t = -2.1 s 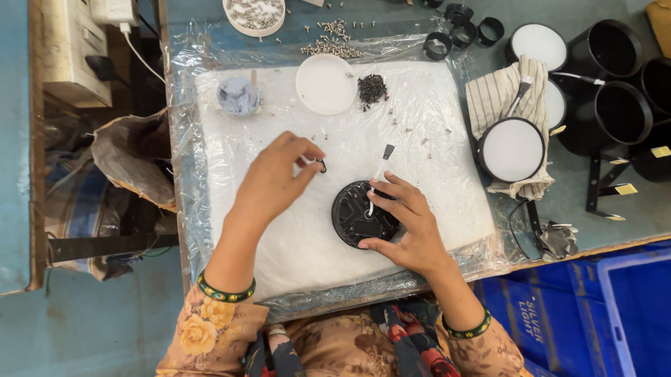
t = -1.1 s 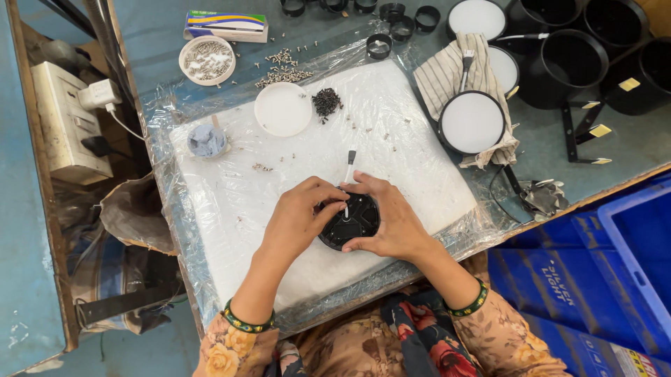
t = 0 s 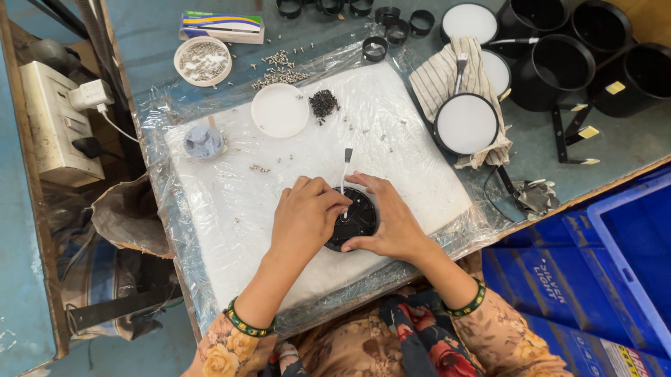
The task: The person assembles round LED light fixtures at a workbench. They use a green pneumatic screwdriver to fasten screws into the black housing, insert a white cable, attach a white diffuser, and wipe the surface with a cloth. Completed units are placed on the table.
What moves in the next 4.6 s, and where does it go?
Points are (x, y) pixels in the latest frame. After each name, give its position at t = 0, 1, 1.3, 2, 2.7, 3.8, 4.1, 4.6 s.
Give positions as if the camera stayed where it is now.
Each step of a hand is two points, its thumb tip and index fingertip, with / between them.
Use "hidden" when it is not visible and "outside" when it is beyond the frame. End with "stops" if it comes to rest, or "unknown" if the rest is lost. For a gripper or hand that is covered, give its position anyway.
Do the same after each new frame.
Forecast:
round black LED housing with white cable: (349, 219) (349, 223) (340, 223) (337, 223) (336, 223) (335, 227) (335, 227) (336, 221)
green pneumatic screwdriver: hidden outside (460, 113) (437, 129) (424, 120) (429, 128) (423, 131) (414, 121)
left hand: (343, 209)/(346, 204) (348, 213)/(351, 208) (339, 211)/(345, 207) (341, 209)/(328, 188) (340, 208)/(329, 190) (334, 221)/(326, 189) (333, 220)/(327, 191) (332, 247)/(331, 185)
right hand: (342, 251)/(358, 171) outside (502, 148)/(393, 148) (469, 161)/(382, 157) (464, 150)/(370, 152) (463, 164)/(372, 160) (457, 168)/(368, 162) (444, 162)/(366, 155)

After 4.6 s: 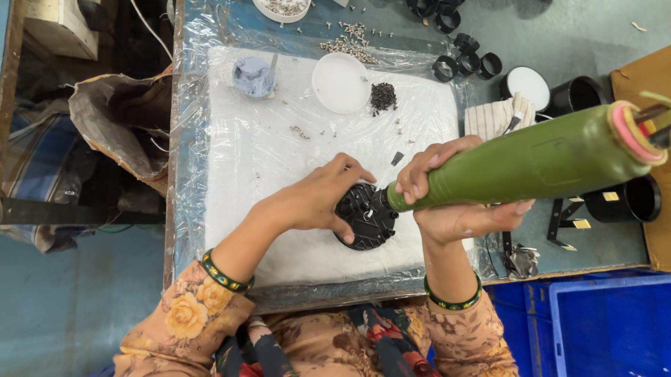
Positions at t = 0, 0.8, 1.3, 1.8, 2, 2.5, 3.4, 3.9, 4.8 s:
round black LED housing with white cable: (364, 217) (360, 218) (362, 215) (360, 206) (359, 206) (374, 233) (383, 240) (381, 228) (389, 211)
green pneumatic screwdriver: (524, 162) (525, 182) (545, 192) (516, 173) (511, 170) (517, 204) outside stops
round black light with white diffuser: (496, 171) (496, 171) (496, 171) (496, 171) (496, 171) (496, 171) (496, 171) (496, 171) (483, 175)
left hand: (349, 239)/(373, 180) (341, 248)/(379, 191) (343, 246)/(383, 200) (345, 242)/(384, 194) (342, 242)/(377, 185) (365, 266)/(382, 202) (379, 260)/(386, 217) (372, 245)/(370, 205) (374, 174)/(373, 159)
right hand: (541, 212)/(443, 171) (537, 232)/(440, 180) (558, 242)/(459, 187) (558, 246)/(458, 184) (548, 251)/(447, 191) (514, 220)/(436, 176) (502, 205)/(504, 170) (454, 239)/(445, 230) (459, 187)/(519, 163)

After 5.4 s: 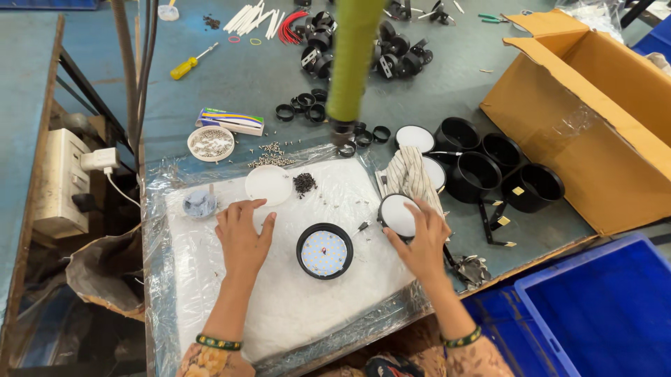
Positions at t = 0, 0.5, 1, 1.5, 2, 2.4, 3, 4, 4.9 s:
white round diffuser: (268, 185) (265, 188) (261, 186) (240, 150) (381, 302) (425, 286) (389, 282) (395, 286) (372, 297)
striped white cloth: (410, 178) (410, 178) (410, 178) (410, 178) (410, 178) (410, 178) (414, 183) (521, 252) (410, 283)
left hand: (273, 217)/(263, 203) (268, 210)/(281, 205) (257, 223)/(253, 226) (243, 189)/(240, 191) (362, 290)/(367, 293) (393, 269)/(404, 252) (385, 265)/(397, 250) (393, 275)/(403, 248) (372, 261)/(398, 249)
right hand: (386, 232)/(409, 205) (396, 250)/(397, 244) (394, 255)/(395, 248) (399, 256)/(396, 251) (416, 306)/(399, 287) (435, 304)/(440, 287) (423, 196)/(441, 177) (529, 226)/(555, 222) (376, 300)/(376, 282)

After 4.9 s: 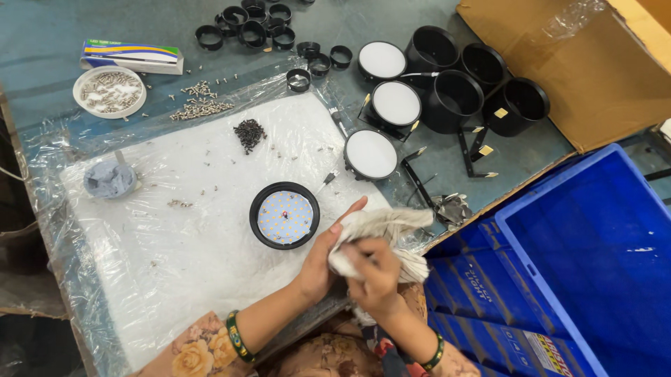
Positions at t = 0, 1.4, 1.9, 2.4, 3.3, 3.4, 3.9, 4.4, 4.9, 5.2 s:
white round diffuser: (344, 260) (363, 253) (370, 258) (370, 263) (375, 266) (375, 268) (375, 271) (373, 267) (376, 268) (378, 274)
striped white cloth: (384, 237) (388, 308) (440, 187) (422, 188) stops
round black light with white diffuser: (370, 155) (370, 155) (370, 155) (357, 157) (365, 151) stops
left hand: (339, 226)/(366, 202) (361, 269)/(385, 237) (375, 267)/(392, 242) (376, 271)/(393, 245) (382, 278)/(396, 249) (383, 281)/(397, 251) (383, 282)/(396, 254) (381, 279)/(395, 251) (384, 283)/(397, 256) (387, 290)/(400, 259)
right hand: (350, 262)/(347, 245) (401, 280)/(386, 277) (407, 162)/(417, 143) (361, 167)/(380, 140) (385, 129)/(394, 111) (385, 120)/(407, 91) (390, 113)/(399, 80) (398, 83)/(397, 93) (393, 117)/(412, 86) (374, 75)/(405, 59)

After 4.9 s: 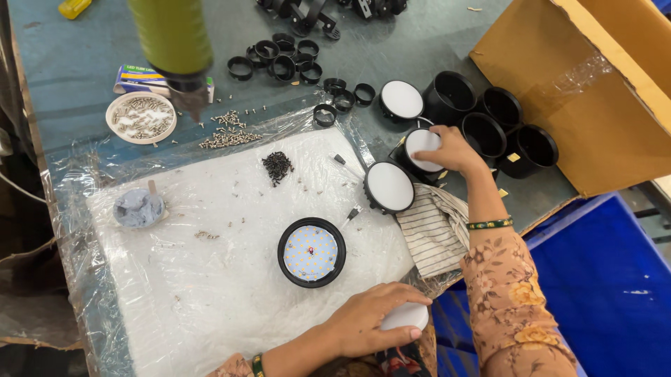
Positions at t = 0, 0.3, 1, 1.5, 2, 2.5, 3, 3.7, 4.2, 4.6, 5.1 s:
white round diffuser: (405, 317) (406, 324) (407, 326) (407, 328) (410, 316) (380, 300) (361, 317) (363, 352) (337, 330) (325, 312) (313, 308)
round black light with white diffuser: (402, 99) (401, 102) (377, 96) (383, 94) (400, 106) stops
left hand: (416, 336)/(425, 305) (417, 343)/(428, 309) (405, 336)/(425, 316) (404, 340)/(425, 317) (402, 296)/(397, 270) (379, 277)/(402, 271) (333, 283)/(380, 279) outside/(351, 293) (292, 314)/(344, 275) (279, 295)/(325, 267) (260, 301)/(307, 281)
right hand: (415, 157)/(433, 128) (400, 117)/(430, 103) (383, 122)/(384, 67) (387, 112)/(393, 66) (377, 305)/(326, 290) outside (433, 297)/(416, 264) (374, 270)/(366, 262) stops

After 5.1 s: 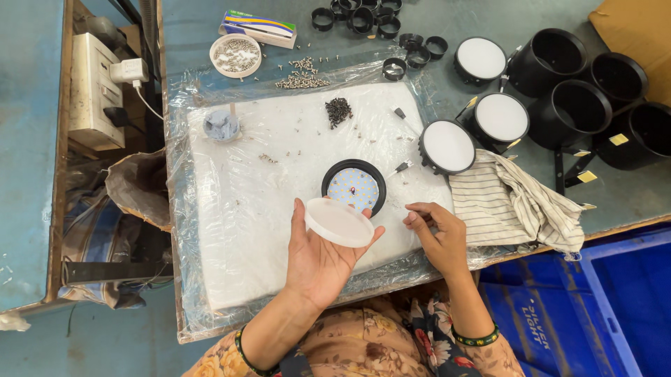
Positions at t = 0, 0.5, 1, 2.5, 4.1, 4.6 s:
white round diffuser: (339, 222) (349, 236) (387, 273) (355, 186) hidden hidden
left hand: (294, 200)/(339, 199) (313, 215)/(335, 211) (364, 270)/(365, 240) (346, 215)/(324, 185) unknown
right hand: (412, 213)/(409, 206) (389, 244)/(403, 206) (387, 325)/(377, 232) (370, 154)/(365, 154) (430, 228)/(419, 207) (441, 212)/(437, 183)

